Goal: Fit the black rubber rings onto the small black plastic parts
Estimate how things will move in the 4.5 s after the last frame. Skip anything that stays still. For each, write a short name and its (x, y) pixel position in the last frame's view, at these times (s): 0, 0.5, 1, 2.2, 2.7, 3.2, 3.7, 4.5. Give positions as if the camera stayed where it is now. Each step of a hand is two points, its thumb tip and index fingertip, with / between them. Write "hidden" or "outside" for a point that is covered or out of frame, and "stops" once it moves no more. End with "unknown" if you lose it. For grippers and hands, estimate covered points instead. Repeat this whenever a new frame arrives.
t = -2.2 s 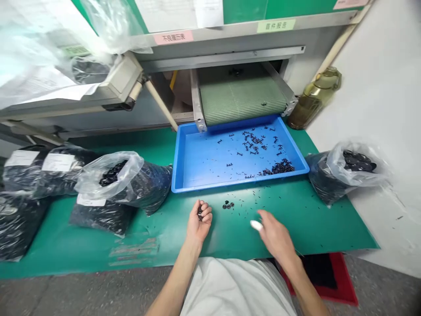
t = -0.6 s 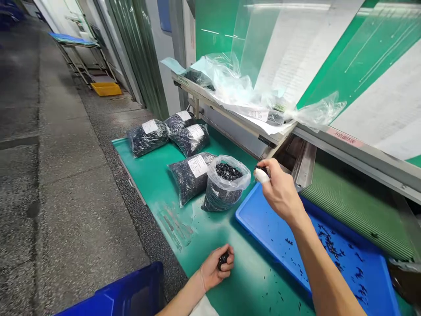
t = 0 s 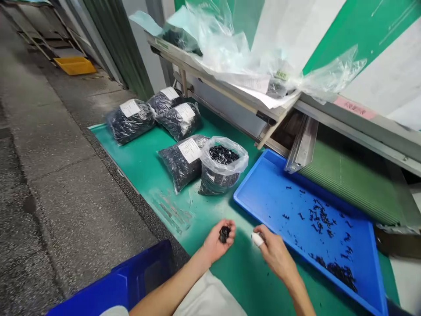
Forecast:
handful of large black discs: (224, 233) (249, 245) (265, 253) (295, 250) (298, 235) (303, 258) (315, 258) (310, 247)
left hand: (227, 220)/(231, 224) (250, 227)/(260, 228) (272, 249)/(268, 254) (292, 233)/(303, 237) (291, 219)/(302, 224) (318, 253)/(306, 257) (325, 255)/(318, 258) (308, 230)/(319, 238)
right hand: (258, 236)/(254, 236) (263, 255)/(250, 240) (276, 258)/(267, 247) (318, 271)/(309, 256) (300, 251)/(294, 253) (312, 266)/(304, 263) (323, 266)/(314, 250) (324, 267)/(314, 252)

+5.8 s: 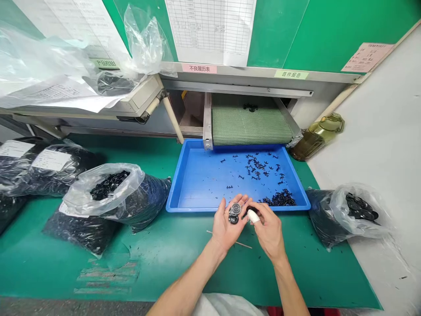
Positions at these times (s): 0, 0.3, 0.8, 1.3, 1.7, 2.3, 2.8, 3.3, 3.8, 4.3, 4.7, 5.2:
handful of large black discs: (235, 213) (235, 211) (235, 211) (245, 225) (240, 229) (235, 214) (234, 218) (234, 216) (232, 221) (235, 227) (240, 221) (245, 232)
left hand: (227, 198)/(239, 195) (227, 198)/(238, 194) (230, 199)/(237, 201) (246, 219)/(244, 227) (244, 215)/(242, 226) (229, 199)/(241, 199) (225, 203)/(238, 201) (228, 202)/(238, 200) (227, 202)/(241, 201) (228, 202)/(243, 203) (238, 209)/(243, 217) (247, 228)/(237, 241)
right hand: (253, 213)/(246, 205) (248, 213)/(240, 205) (247, 219)/(240, 215) (252, 227)/(247, 224) (246, 217)/(246, 224) (250, 221)/(241, 212) (242, 232)/(233, 225) (248, 229)/(239, 223) (247, 231)/(230, 219) (243, 222)/(233, 222) (257, 224)/(246, 218) (253, 238)/(246, 233)

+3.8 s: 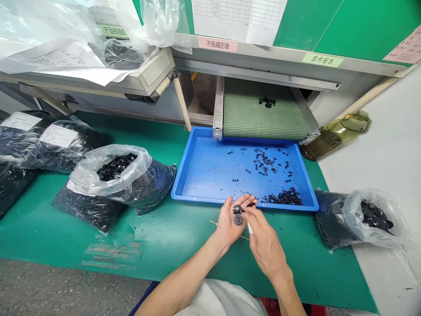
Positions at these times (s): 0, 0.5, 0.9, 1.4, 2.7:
handful of large black discs: (238, 214) (240, 220) (247, 215) (251, 226) (280, 222)
left hand: (234, 195)/(248, 195) (235, 194)/(251, 197) (246, 202)/(250, 211) (254, 223)/(242, 235) (277, 205)/(283, 200)
right hand: (254, 226)/(237, 212) (249, 216)/(239, 215) (264, 220)/(254, 213) (258, 233)/(252, 228) (294, 210)/(276, 200)

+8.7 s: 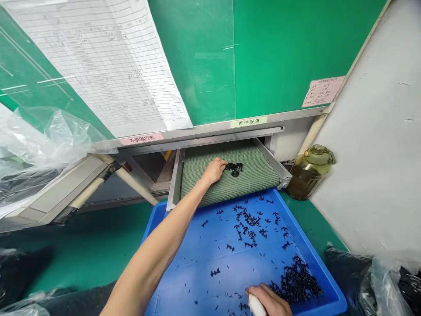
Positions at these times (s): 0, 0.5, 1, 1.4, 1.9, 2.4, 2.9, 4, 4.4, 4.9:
small black round part: (228, 166) (225, 167) (234, 175) (257, 223) (255, 232) (253, 230) (255, 232) (252, 234) (242, 220) hidden
left hand: (224, 166)/(229, 164) (222, 166)/(227, 166) (230, 178)/(232, 176) (255, 225)/(260, 220) (255, 235)/(264, 230) (256, 232)/(257, 235) (257, 234)/(255, 232) (253, 237)/(252, 239) (242, 219)/(243, 214) (233, 174)/(235, 172)

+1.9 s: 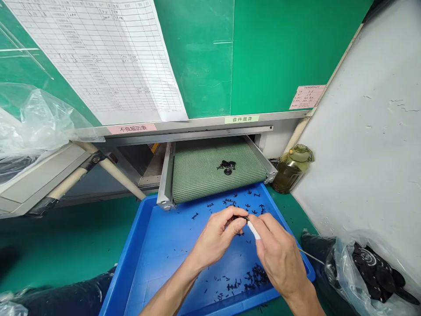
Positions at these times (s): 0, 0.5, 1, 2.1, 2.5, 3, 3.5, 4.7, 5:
thin metal rod tool: (307, 254) hidden hidden hidden hidden hidden hidden hidden (309, 285)
small black round part: (244, 219) (241, 219) (244, 220) (241, 223) (232, 210) hidden hidden hidden hidden
small black round part: hidden hidden hidden hidden hidden (226, 167) (224, 167) (238, 232) (238, 236)
left hand: (244, 220)/(252, 217) (244, 220)/(245, 223) (246, 222)/(243, 220) (242, 225)/(241, 227) (232, 209)/(233, 205) (224, 169)/(226, 167) (225, 167)/(225, 168) (238, 234)/(236, 231) (238, 238)/(233, 236)
right hand: (262, 229)/(247, 219) (254, 230)/(243, 230) (255, 226)/(246, 224) (247, 229)/(241, 230) (250, 237)/(244, 228) (252, 247)/(242, 239) (261, 247)/(249, 233) (257, 248)/(243, 242) (257, 252)/(244, 248)

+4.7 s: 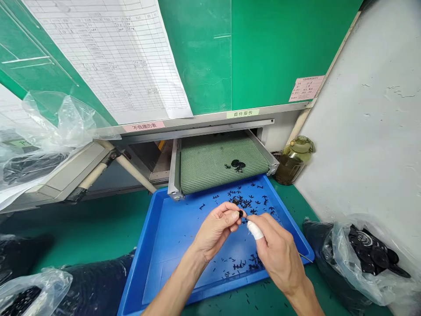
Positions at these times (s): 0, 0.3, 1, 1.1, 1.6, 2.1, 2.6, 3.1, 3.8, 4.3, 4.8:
thin metal rod tool: hidden (302, 254) (302, 267) (292, 273) (272, 269) (255, 266) (261, 266) (260, 258) (270, 258) (272, 263) hidden
small black round part: (240, 213) (241, 217) (243, 218) (243, 217) (240, 212) (241, 211) (237, 217) (235, 217) (226, 200) hidden hidden
small black round part: hidden hidden hidden hidden hidden hidden hidden hidden hidden (248, 206) (255, 222)
left hand: (240, 214)/(238, 213) (240, 218)/(236, 218) (243, 219)/(243, 213) (243, 218)/(242, 212) (240, 213)/(238, 209) (241, 211)/(240, 207) (238, 219)/(236, 215) (235, 218)/(233, 214) (229, 192)/(230, 192) (253, 210)/(252, 205) (256, 221)/(257, 221)
right hand: (257, 226)/(245, 222) (258, 230)/(246, 227) (255, 231)/(244, 225) (253, 228)/(243, 223) (243, 223)/(241, 221) (242, 219)/(244, 218) (253, 228)/(251, 217) (249, 232)/(245, 220) (260, 238)/(256, 226) (262, 237)/(258, 224) (271, 238)/(263, 233)

